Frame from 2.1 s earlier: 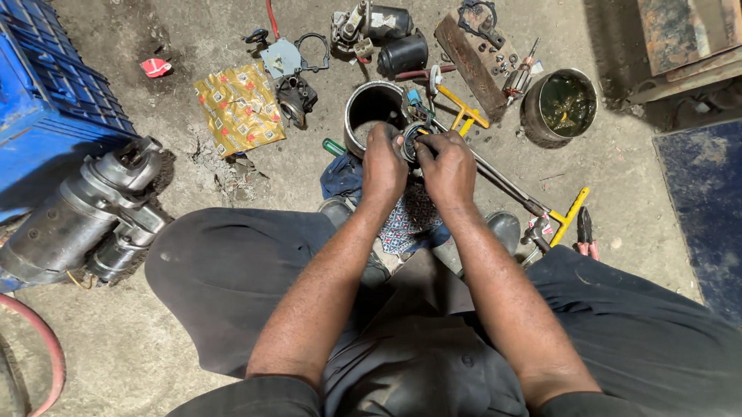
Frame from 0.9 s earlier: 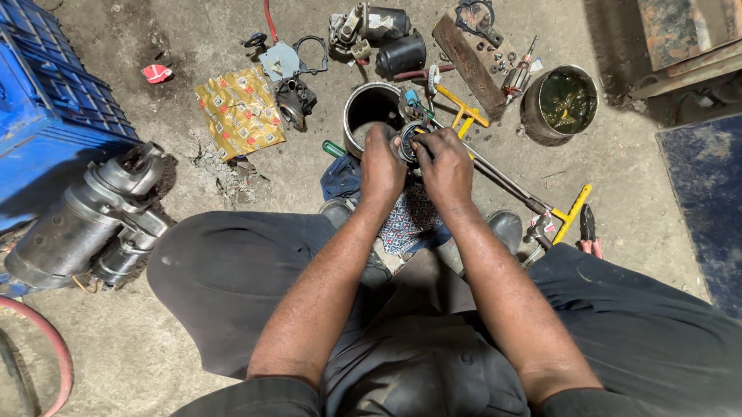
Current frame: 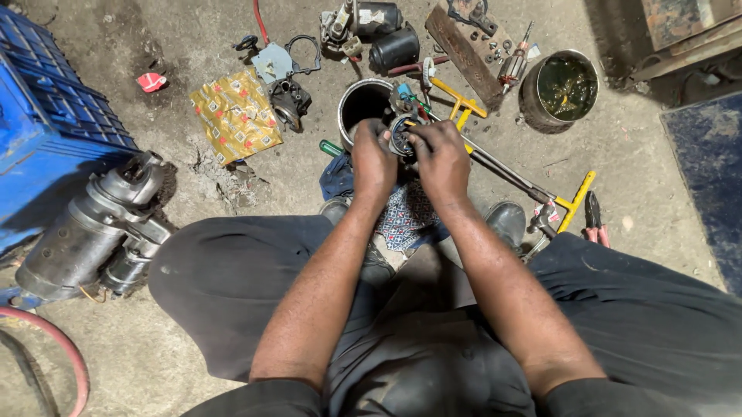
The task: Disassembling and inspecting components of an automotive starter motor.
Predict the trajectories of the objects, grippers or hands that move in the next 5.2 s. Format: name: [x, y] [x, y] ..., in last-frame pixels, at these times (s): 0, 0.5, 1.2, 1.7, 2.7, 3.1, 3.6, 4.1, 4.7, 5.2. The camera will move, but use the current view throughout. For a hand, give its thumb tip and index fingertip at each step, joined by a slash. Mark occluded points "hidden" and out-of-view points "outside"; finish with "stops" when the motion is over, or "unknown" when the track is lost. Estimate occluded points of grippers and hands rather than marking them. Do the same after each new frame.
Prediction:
left hand: [384, 133]/[380, 127] [387, 128]/[383, 128] [385, 123]/[378, 126] [376, 145]/[382, 138] [404, 157]/[400, 152] stops
right hand: [412, 137]/[415, 128] [435, 139]/[437, 125] [444, 123]/[444, 110] [440, 124]/[437, 114] [437, 136]/[434, 126] [426, 148]/[425, 135] [421, 153]/[419, 139] [422, 155]/[419, 141] [425, 153]/[422, 144] [425, 153]/[429, 142]

